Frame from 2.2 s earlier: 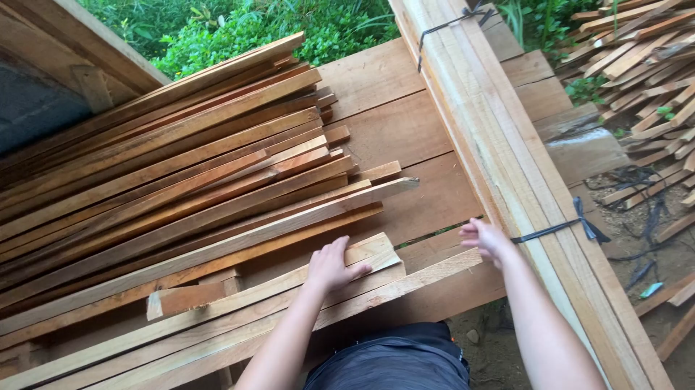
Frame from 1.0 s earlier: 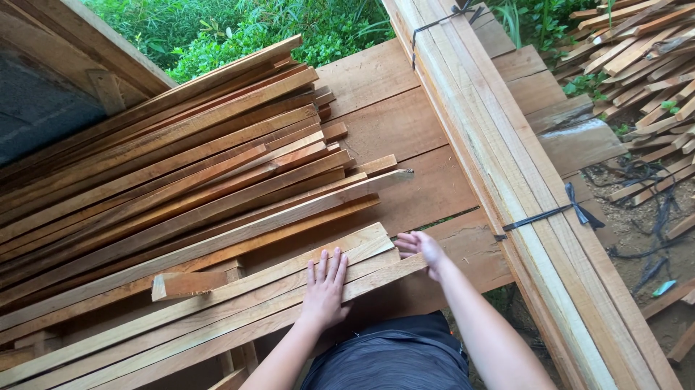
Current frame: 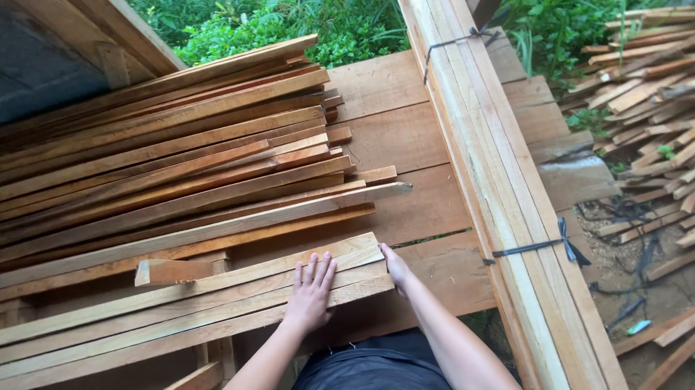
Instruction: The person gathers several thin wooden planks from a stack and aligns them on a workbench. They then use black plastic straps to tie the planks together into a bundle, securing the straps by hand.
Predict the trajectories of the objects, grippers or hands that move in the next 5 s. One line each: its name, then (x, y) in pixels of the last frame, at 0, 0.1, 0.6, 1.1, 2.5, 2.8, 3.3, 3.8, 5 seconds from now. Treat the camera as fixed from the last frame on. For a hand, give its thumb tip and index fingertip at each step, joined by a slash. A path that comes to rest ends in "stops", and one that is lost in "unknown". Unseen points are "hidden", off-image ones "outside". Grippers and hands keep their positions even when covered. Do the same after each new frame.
bunch of thin pale wooden planks: (190, 315) (191, 316) (182, 318) (126, 339) (87, 331) (91, 335) (96, 337) (76, 338) (81, 351)
left hand: (331, 314)/(333, 261) (330, 314)/(333, 262) (341, 318)/(341, 265) (266, 304)/(264, 272) (100, 367)/(81, 326) (85, 356)/(78, 327) (82, 366)/(85, 329) (88, 370)/(79, 322) (103, 377)/(63, 340)
right hand: (383, 244)/(370, 246) (382, 248)/(368, 253) (389, 236)/(383, 246) (264, 301)/(271, 278) (72, 370)/(93, 317) (115, 366)/(106, 314) (115, 362)/(101, 316) (62, 371)/(74, 314) (74, 333)/(132, 312)

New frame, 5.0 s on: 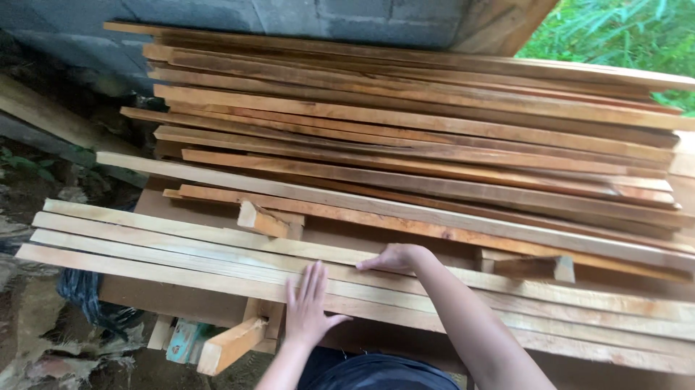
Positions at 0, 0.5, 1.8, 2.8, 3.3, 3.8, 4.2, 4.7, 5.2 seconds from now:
bunch of thin pale wooden planks: (337, 285) (327, 274) (238, 269) (217, 272) (216, 275) (222, 273) (239, 266) (325, 287) (366, 287)
left hand: (351, 321)/(323, 266) (326, 307)/(285, 288) (218, 285)/(234, 281) (182, 291)/(208, 278) (180, 288)/(210, 279) (202, 290)/(228, 281) (208, 275)/(224, 287) (343, 324)/(328, 281) (386, 328)/(398, 266)
right hand: (358, 268)/(379, 262) (357, 263)/(378, 253) (186, 256)/(223, 229) (156, 258)/(201, 241) (158, 254)/(190, 249) (182, 247)/(228, 240) (206, 247)/(220, 219) (384, 317)/(394, 298) (456, 340)/(453, 332)

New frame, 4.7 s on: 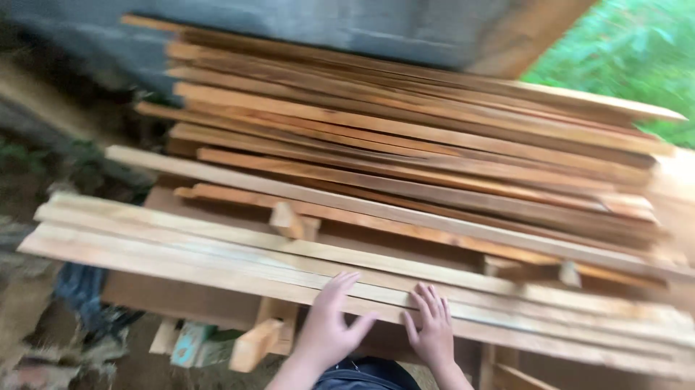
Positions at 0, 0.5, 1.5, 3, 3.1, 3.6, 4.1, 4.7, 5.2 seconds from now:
bunch of thin pale wooden planks: (347, 284) (383, 285) (385, 279) stops
left hand: (373, 316)/(356, 275) (403, 326)/(414, 264) (401, 319)/(420, 263) (401, 317)/(421, 261) (401, 316)/(421, 261) (401, 316)/(421, 260) (401, 318)/(420, 262) (401, 314)/(421, 260) (412, 329)/(414, 270)
right hand: (403, 314)/(411, 295) (467, 337)/(463, 331) (476, 327)/(471, 315) (422, 316)/(413, 311) (424, 319)/(415, 313) (428, 321)/(421, 319) (432, 320)/(423, 311) (431, 318)/(419, 315) (421, 308)/(420, 325)

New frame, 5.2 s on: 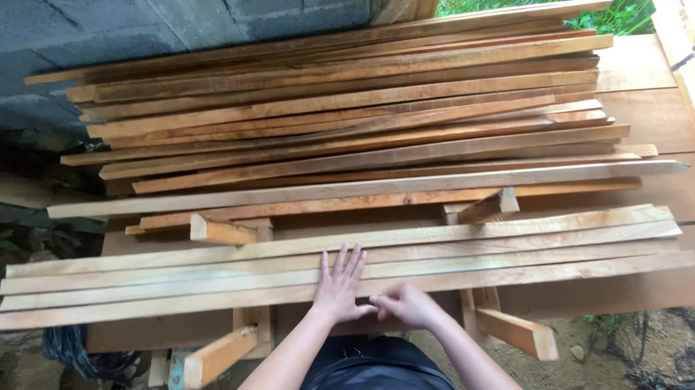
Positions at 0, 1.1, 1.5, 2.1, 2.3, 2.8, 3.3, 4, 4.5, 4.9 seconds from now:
bunch of thin pale wooden planks: (339, 266) (337, 288) (330, 283) (329, 285) (327, 286) (331, 288) (328, 289) (333, 286) (338, 284) (340, 282)
left hand: (371, 312)/(363, 253) (357, 271)/(334, 272) (356, 267)/(333, 255) (358, 269)/(333, 252) (358, 270)/(332, 256) (358, 271)/(334, 262) (357, 268)/(331, 262) (353, 258)/(334, 267) (347, 330)/(333, 269) (336, 319)/(332, 266)
right hand: (376, 289)/(382, 305) (356, 267)/(380, 259) (353, 257)/(379, 254) (358, 250)/(377, 254) (359, 250)/(374, 257) (341, 257)/(355, 260) (348, 255)/(356, 257) (342, 252)/(375, 260) (345, 251)/(373, 257) (336, 256)/(373, 256)

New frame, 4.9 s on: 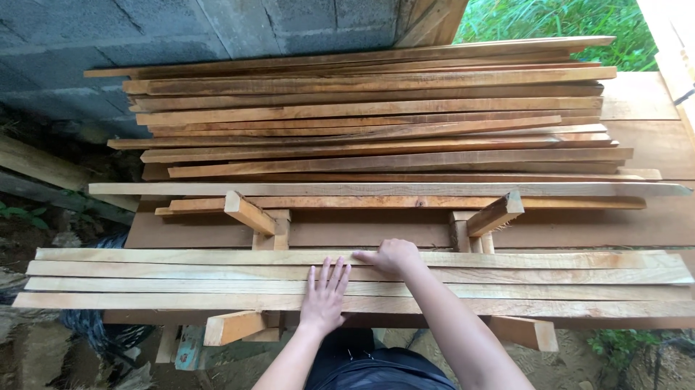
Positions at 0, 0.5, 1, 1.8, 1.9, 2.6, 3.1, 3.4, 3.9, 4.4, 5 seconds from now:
bunch of thin pale wooden planks: (353, 282) (355, 280) (349, 277) (349, 279) (349, 278) (350, 276) (348, 277) (346, 277) (346, 274) (346, 278) (338, 281)
left hand: (345, 318)/(346, 265) (342, 315)/(351, 266) (342, 317)/(349, 264) (363, 253)/(355, 254) (365, 256)/(357, 246) (325, 307)/(342, 267) (330, 312)/(340, 266) (332, 314)/(341, 267) (336, 313)/(339, 267) (306, 308)/(317, 319) (304, 286)/(316, 289)
right hand: (352, 255)/(386, 261) (354, 257)/(386, 258) (358, 240)/(379, 244) (366, 260)/(392, 253) (369, 258)/(391, 252) (402, 315)/(406, 263) (429, 303)/(427, 310) (461, 285)/(438, 285) (464, 285)/(442, 285) (462, 286)/(445, 286) (356, 254)/(374, 248)

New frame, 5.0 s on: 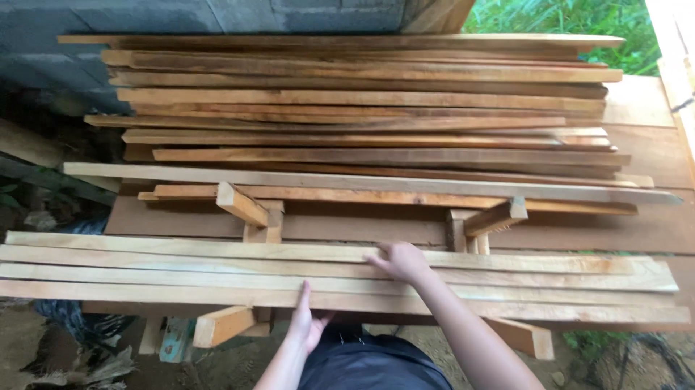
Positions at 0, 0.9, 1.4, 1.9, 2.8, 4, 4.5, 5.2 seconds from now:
bunch of thin pale wooden planks: (339, 278) (320, 276) (287, 284) (215, 291) (197, 277) (203, 280) (213, 281) (171, 280)
left hand: (303, 283)/(313, 285) (309, 281)/(319, 284) (253, 360)/(268, 353) (180, 304)/(210, 299) (183, 300)/(206, 288) (187, 292)/(206, 302) (201, 292)/(216, 306) (87, 335)/(92, 333)
right hand: (360, 253)/(377, 246) (350, 249)/(371, 244) (324, 251)/(327, 235) (205, 271)/(227, 245) (185, 265)/(210, 259) (184, 271)/(216, 249) (193, 268)/(228, 241) (65, 350)/(78, 332)

